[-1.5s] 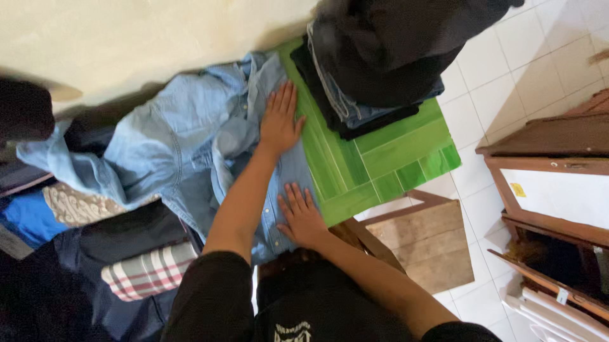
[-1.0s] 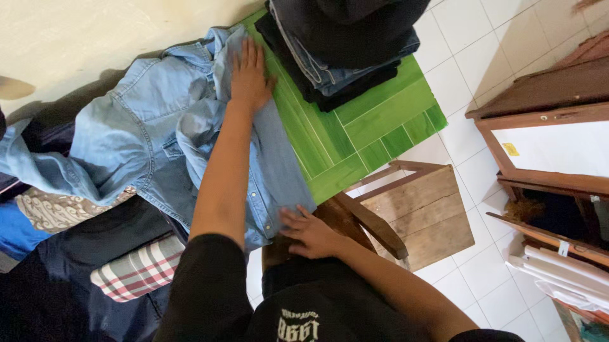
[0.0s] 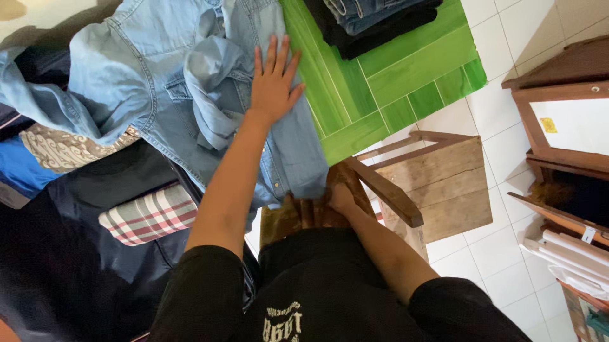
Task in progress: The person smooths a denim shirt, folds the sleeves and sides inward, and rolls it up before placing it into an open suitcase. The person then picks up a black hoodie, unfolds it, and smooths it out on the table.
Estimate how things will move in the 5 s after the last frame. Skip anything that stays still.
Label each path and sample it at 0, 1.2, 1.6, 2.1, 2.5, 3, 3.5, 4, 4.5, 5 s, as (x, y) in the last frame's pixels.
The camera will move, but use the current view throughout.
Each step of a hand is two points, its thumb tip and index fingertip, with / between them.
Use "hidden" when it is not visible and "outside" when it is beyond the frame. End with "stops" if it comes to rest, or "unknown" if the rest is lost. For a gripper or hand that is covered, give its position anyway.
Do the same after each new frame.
light blue denim shirt: (190, 95) (185, 90) (183, 79) (184, 82) (187, 81) (208, 83) (202, 93) (207, 90) (202, 92) (203, 93)
left hand: (302, 84)/(296, 51) (278, 60)/(278, 29) (272, 54)/(275, 29) (268, 53)/(282, 37) (268, 57)/(282, 37) (280, 89)/(266, 59) (226, 127)/(191, 110) (300, 173)/(288, 141) (193, 165)/(178, 120) (99, 174)/(120, 162)
right hand: (327, 200)/(330, 191) (298, 162)/(287, 148) (309, 187)/(297, 183) (295, 192)/(279, 170) (280, 140)/(267, 113) (316, 192)/(306, 186) outside outside (263, 79)/(250, 60) (257, 100)/(247, 89)

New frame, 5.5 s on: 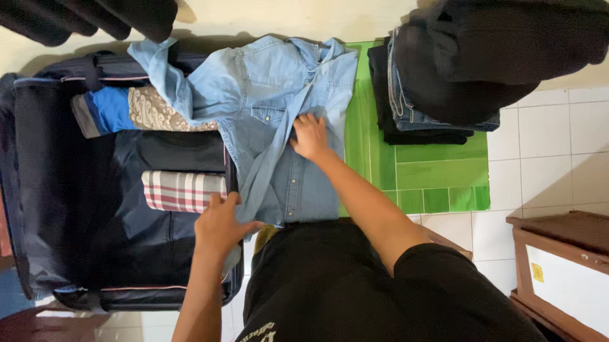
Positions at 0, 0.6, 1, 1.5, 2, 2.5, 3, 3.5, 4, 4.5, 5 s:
left hand: (257, 225)/(238, 203) (207, 193)/(190, 173) (214, 196)/(197, 175) (257, 203)/(258, 195) (335, 238)/(324, 223) (286, 233)/(281, 214) (296, 215)/(293, 200) (282, 229)/(285, 206) (301, 205)/(303, 188) (276, 238)/(277, 229) (339, 179)/(341, 166)
right hand: (293, 141)/(295, 125) (282, 146)/(285, 114) (288, 149)/(281, 105) (284, 137)/(289, 103) (315, 112)/(321, 107) (337, 125)/(338, 125) (339, 103)/(350, 95) (345, 76)/(343, 70) (338, 190)/(318, 194) (305, 227)/(301, 211) (304, 273)/(298, 236)

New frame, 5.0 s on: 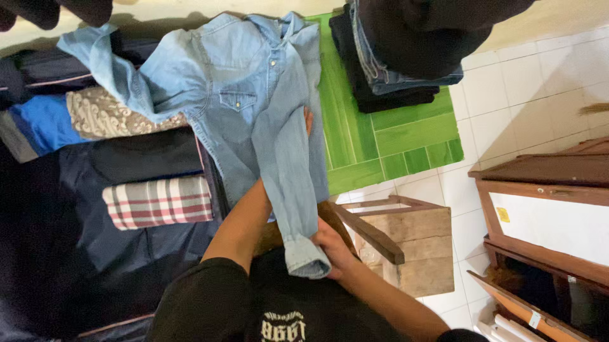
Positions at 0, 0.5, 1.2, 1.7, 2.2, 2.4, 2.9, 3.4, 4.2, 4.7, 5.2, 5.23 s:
light blue denim shirt: (249, 109) (249, 103) (242, 105) (247, 103) (245, 98) (241, 98) (238, 108) (241, 90) (252, 91) (249, 102) (246, 93) (245, 91)
left hand: (320, 147)/(319, 134) (302, 139)/(304, 123) (264, 155)/(264, 154) (306, 76)/(304, 49) (316, 69)/(312, 41) (314, 82)/(307, 48) (302, 128)/(301, 99) (270, 118)/(281, 127) (269, 126)/(263, 130) (262, 145)/(253, 137) (308, 140)/(301, 119) (310, 141)/(302, 119)
right hand: (309, 245)/(293, 211) (299, 250)/(291, 231) (311, 247)/(310, 222) (296, 250)/(282, 237) (289, 238)/(278, 233) (289, 237)/(278, 233) (305, 244)/(285, 236) (313, 101)/(311, 97) (295, 123)/(299, 111) (307, 125)/(316, 112) (273, 85)/(273, 58) (272, 83)/(271, 56)

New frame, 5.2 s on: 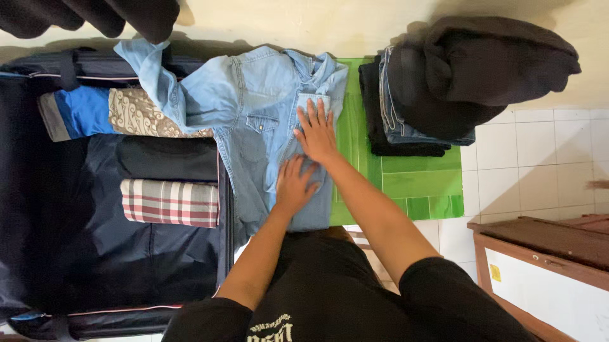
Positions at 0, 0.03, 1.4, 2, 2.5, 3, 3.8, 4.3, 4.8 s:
light blue denim shirt: (269, 133) (269, 132) (268, 125) (282, 138) (283, 144) (280, 142) (289, 140) (293, 134) (295, 133)
left hand: (318, 185)/(315, 165) (320, 186)/(316, 165) (343, 123)/(338, 96) (350, 106)/(354, 93) (348, 120)/(350, 94) (362, 120)/(364, 91) (304, 92)/(306, 83) (318, 57)/(315, 52) (294, 64)/(288, 58)
right hand: (296, 129)/(300, 107) (295, 128)/(298, 105) (306, 187)/(319, 185) (338, 206)/(342, 202) (332, 250)/(335, 249) (328, 257)/(332, 257) (309, 174)/(314, 156) stops

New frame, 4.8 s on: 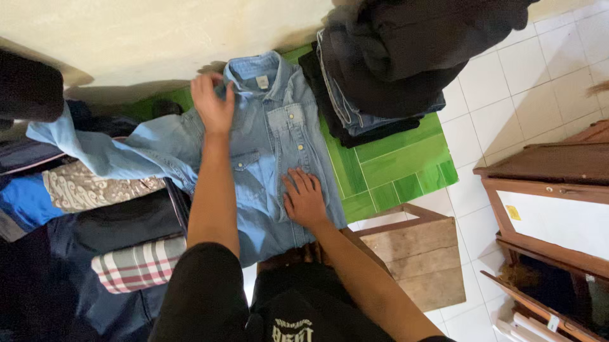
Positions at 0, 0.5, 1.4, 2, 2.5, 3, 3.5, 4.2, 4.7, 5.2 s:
light blue denim shirt: (255, 160) (252, 162) (244, 166) (246, 177) (236, 185) (250, 174) (276, 158) (281, 156) (279, 156) (278, 152)
left hand: (229, 85)/(220, 81) (254, 95)/(243, 90) (308, 155)/(298, 126) (291, 196)/(279, 175) (247, 256)/(205, 249) (261, 258)/(242, 252) (297, 263)/(284, 243) (292, 266)/(289, 248) (313, 279)/(308, 259) (315, 269)/(312, 273)
right hand: (285, 195)/(284, 177) (285, 196)/(285, 179) (282, 208)/(288, 181) (313, 207)/(314, 198) (80, 197)/(87, 161) (121, 128)/(113, 121) (328, 122)/(309, 117) (296, 193)/(294, 192) (284, 174)/(278, 171) (283, 183)/(276, 178)

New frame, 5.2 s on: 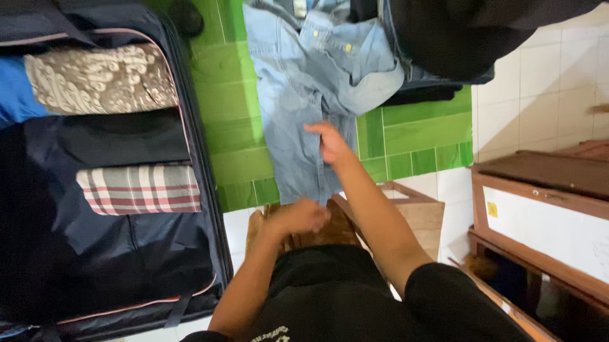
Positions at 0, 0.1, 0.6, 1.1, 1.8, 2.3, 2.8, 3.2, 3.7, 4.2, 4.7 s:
light blue denim shirt: (309, 95) (313, 97) (318, 91) (317, 93) (321, 108) (317, 109) (314, 108) (310, 94) (308, 86) (315, 112) (315, 125)
left hand: (323, 219)/(318, 223) (312, 160)/(313, 160) (285, 26)/(280, 6) outside (284, 20)/(277, 10) (266, 86)/(243, 70) (277, 121)/(264, 121) (279, 155)/(267, 155) (275, 176)/(263, 176) (319, 125)/(289, 86) (281, 96)/(289, 81)
right hand: (309, 129)/(302, 123) (308, 139)/(302, 129) (306, 149)/(304, 142) (296, 180)/(296, 182) (312, 221)/(315, 216) (313, 225)/(302, 215) (324, 226)/(319, 215) (259, 106)/(257, 77) (245, 61)/(245, 21) (293, 179)/(309, 171) (268, 219)/(272, 209)

